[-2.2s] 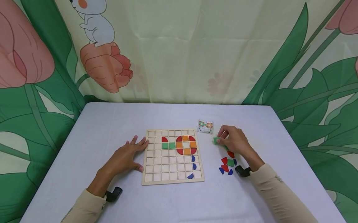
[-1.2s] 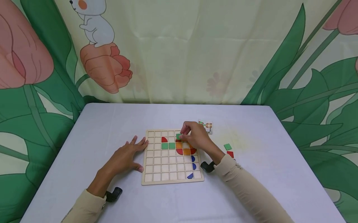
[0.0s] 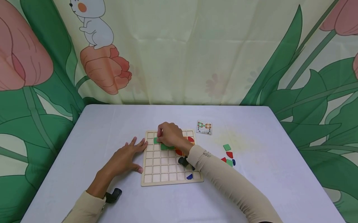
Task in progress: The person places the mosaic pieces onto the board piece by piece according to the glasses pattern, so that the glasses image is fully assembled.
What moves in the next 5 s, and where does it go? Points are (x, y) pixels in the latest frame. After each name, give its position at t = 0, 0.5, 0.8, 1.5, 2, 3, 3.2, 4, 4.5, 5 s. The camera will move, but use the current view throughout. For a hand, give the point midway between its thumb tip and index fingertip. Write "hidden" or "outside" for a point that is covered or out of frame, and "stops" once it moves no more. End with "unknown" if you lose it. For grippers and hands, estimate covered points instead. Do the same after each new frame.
red quarter-circle tile: (224, 159) (224, 159) (224, 159) (224, 159) (224, 159) (222, 162) (219, 163) (200, 149) (183, 147) (166, 142)
right hand: (159, 140) (160, 140) (166, 141) (194, 142) (212, 148) (224, 163) (222, 163) (199, 151) (183, 148) (169, 143)

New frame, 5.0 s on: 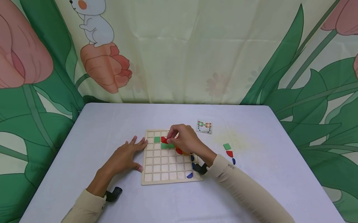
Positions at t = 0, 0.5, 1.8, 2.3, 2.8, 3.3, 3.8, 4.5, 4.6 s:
red quarter-circle tile: (166, 141) (154, 139) (151, 140) stops
green square tile: (227, 146) (227, 146) (227, 146) (227, 146) (227, 146) (227, 146) (227, 146) (220, 147) (216, 145)
right hand: (169, 142) (158, 139) (155, 138) (175, 139) (203, 141) (226, 141) (229, 147) (223, 146) (220, 145)

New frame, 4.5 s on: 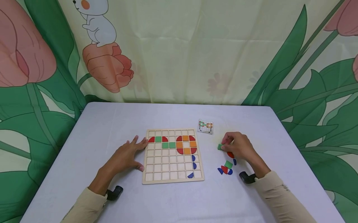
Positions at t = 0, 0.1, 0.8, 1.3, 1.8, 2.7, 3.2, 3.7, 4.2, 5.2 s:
green square tile: (220, 147) (217, 146) (191, 144) (171, 145) (156, 146) (151, 146) stops
right hand: (224, 147) (221, 146) (194, 144) (175, 146) (159, 146) (153, 145) (154, 146) (168, 147) (193, 148) (234, 151)

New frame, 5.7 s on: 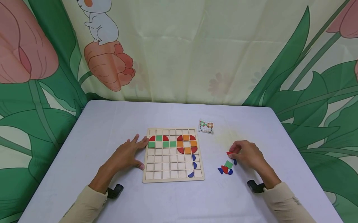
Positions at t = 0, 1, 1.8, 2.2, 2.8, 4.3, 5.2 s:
red quarter-circle tile: (230, 154) (202, 151) (166, 152) (155, 153) (151, 152) stops
right hand: (232, 155) (205, 152) (168, 153) (158, 153) (153, 151) (175, 151) (216, 155)

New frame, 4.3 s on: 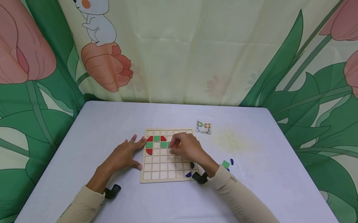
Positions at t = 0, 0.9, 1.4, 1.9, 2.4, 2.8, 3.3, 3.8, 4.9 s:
green square tile: (226, 164) (226, 164) (226, 164) (225, 164) (221, 164) (212, 157) (195, 150) (175, 150) (156, 151)
right hand: (172, 151) (212, 155) (225, 161) (226, 165) (224, 163) (214, 156) (198, 150) (178, 150) (159, 151)

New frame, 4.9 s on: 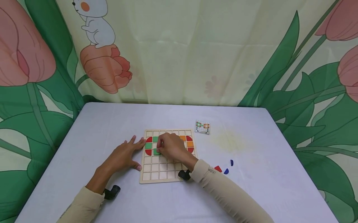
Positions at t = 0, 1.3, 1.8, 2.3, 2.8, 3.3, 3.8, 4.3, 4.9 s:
red quarter-circle tile: (218, 168) (218, 168) (218, 168) (218, 168) (218, 168) (217, 167) (205, 162) (185, 155) (165, 151)
right hand: (159, 151) (175, 150) (197, 150) (213, 157) (218, 168) (219, 170) (208, 163) (188, 156) (167, 152)

